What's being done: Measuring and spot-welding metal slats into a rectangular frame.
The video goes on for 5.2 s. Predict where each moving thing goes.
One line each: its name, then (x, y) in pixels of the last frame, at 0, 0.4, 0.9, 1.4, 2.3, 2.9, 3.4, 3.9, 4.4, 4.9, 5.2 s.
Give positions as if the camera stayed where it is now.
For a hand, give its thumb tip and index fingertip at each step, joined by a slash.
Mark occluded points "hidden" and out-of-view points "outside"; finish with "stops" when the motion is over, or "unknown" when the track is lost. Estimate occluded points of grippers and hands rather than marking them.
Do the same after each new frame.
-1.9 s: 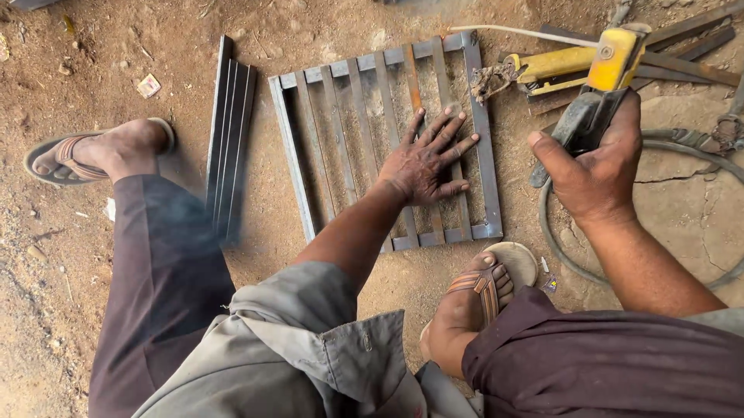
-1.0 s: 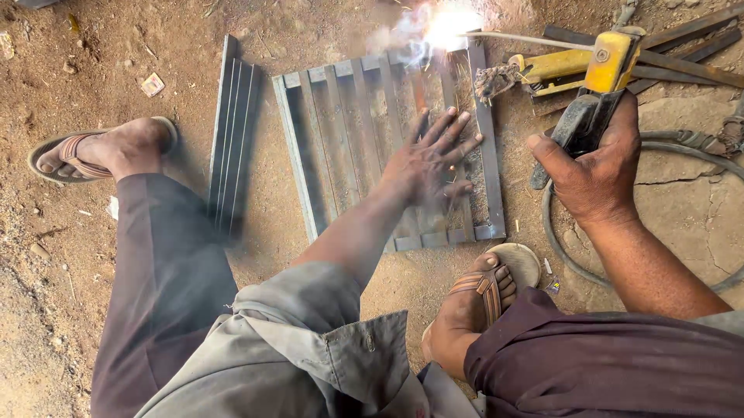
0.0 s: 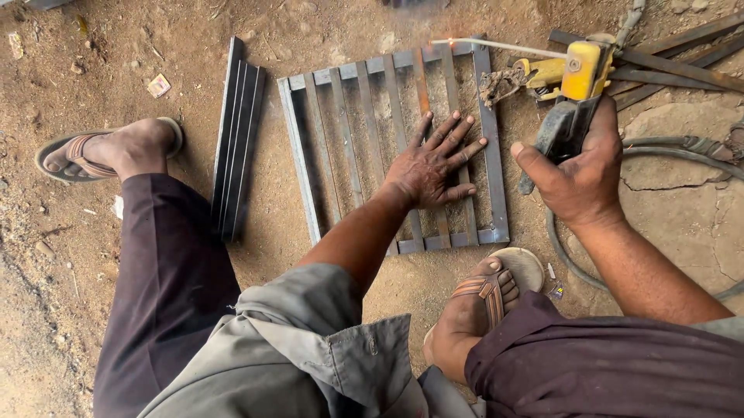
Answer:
yellow and black welding electrode holder with rod: (574, 104) (564, 102) (563, 100) (563, 100) (529, 102) (524, 103) (522, 103) (644, 114) (640, 313) (597, 312) (592, 301)
right hand: (519, 147)/(562, 98) (510, 144)/(558, 94) (508, 143)/(558, 91) (508, 143)/(557, 92) (484, 147)/(527, 90) (481, 147)/(523, 86) (480, 146)/(520, 88) (586, 145)/(615, 100) (619, 342)/(620, 298) (580, 344)/(573, 291) (567, 335)/(568, 283)

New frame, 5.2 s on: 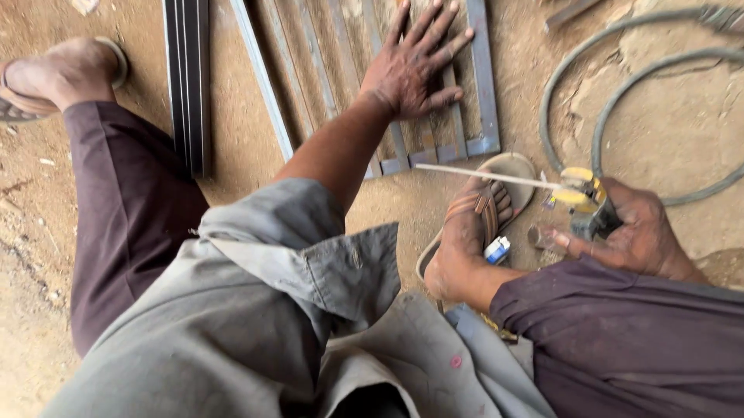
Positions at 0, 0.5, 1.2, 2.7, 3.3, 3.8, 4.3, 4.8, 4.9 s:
yellow and black welding electrode holder with rod: (587, 203) (581, 197) (589, 197) hidden (618, 213) (658, 218) (652, 225) stops

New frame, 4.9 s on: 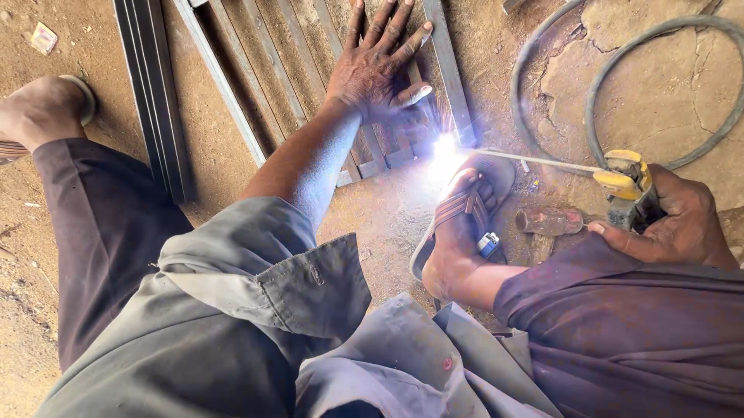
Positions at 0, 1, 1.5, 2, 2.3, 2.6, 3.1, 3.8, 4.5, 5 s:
yellow and black welding electrode holder with rod: (629, 192) (733, 191) (714, 165) (682, 120) (645, 69) (631, 60) outside outside outside outside
left hand: (433, 87)/(430, 21) (432, 86)/(431, 21) (426, 98)/(421, 33) (343, 93)/(315, 30) (340, 97)/(318, 35) (338, 103)/(322, 41) stops
right hand: (599, 231)/(609, 173) (692, 236)/(690, 218) unknown

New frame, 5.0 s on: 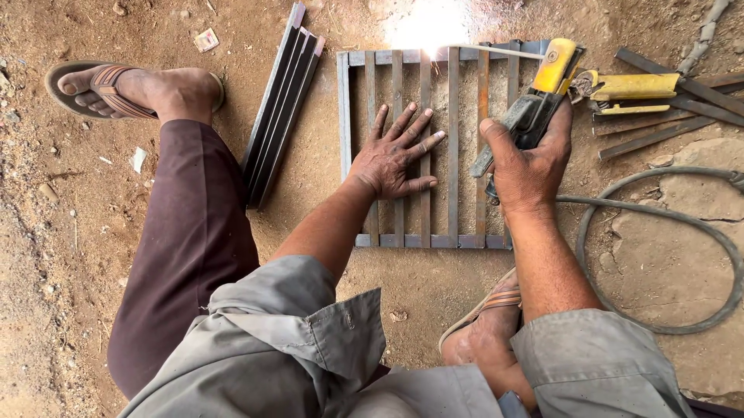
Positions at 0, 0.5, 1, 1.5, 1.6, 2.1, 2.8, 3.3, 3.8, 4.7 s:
yellow and black welding electrode holder with rod: (539, 103) (544, 103) (544, 102) (502, 102) (501, 102) (498, 100) (502, 101) (479, 102) (466, 96) (463, 96)
right hand: (487, 124)/(531, 95) (491, 124)/(535, 92) (491, 123)/(533, 99) (454, 130)/(512, 82) (453, 131)/(512, 81) (449, 128)/(506, 81) (453, 130)/(503, 87) (433, 131)/(492, 81) (422, 129)/(477, 75) (420, 128)/(471, 74)

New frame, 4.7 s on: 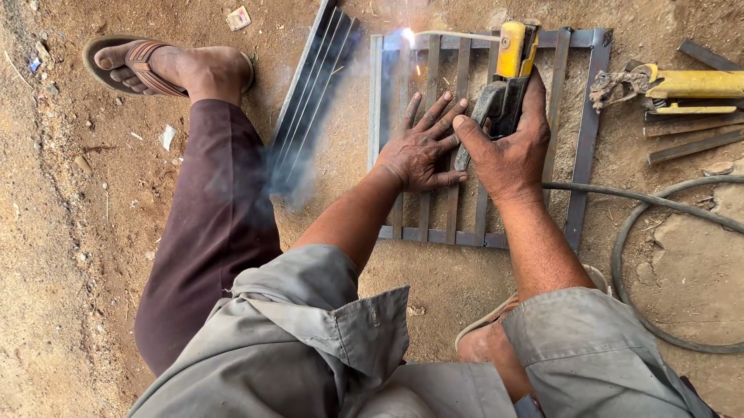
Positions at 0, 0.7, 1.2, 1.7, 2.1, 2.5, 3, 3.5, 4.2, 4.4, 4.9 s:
yellow and black welding electrode holder with rod: (506, 88) (647, 173) (533, 315) (510, 303) (506, 302) (505, 300) (516, 303) (541, 319) (531, 308) stops
left hand: (469, 181)/(474, 126) (468, 183)/(479, 129) (476, 178)/(486, 123) (478, 176)/(488, 121) stops
right hand: (458, 120)/(516, 65) (576, 202)/(633, 185) (496, 344)/(522, 307) (474, 332)/(505, 293) (472, 331)/(500, 296) (469, 331)/(498, 296) (476, 333)/(504, 299) (504, 344)/(535, 308) (493, 335)/(525, 301) (494, 337)/(526, 304) (496, 335)/(524, 313)

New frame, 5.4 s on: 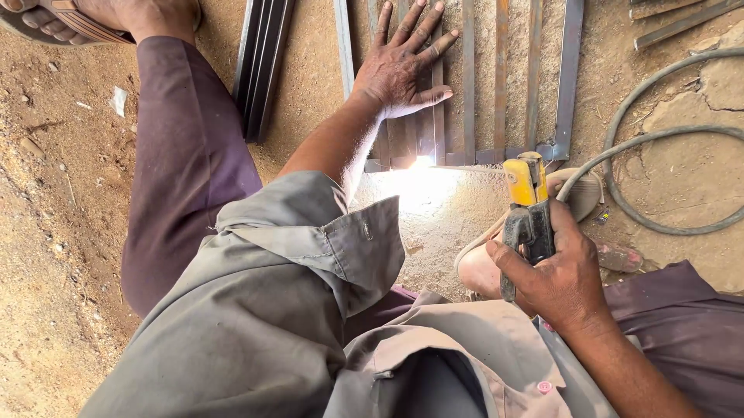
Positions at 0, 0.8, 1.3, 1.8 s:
yellow and black welding electrode holder with rod: (529, 212) (538, 211) (559, 216) (555, 214)
right hand: (494, 248)/(520, 217) (499, 247)/(522, 218) (520, 249)/(551, 215) (515, 247)/(546, 215)

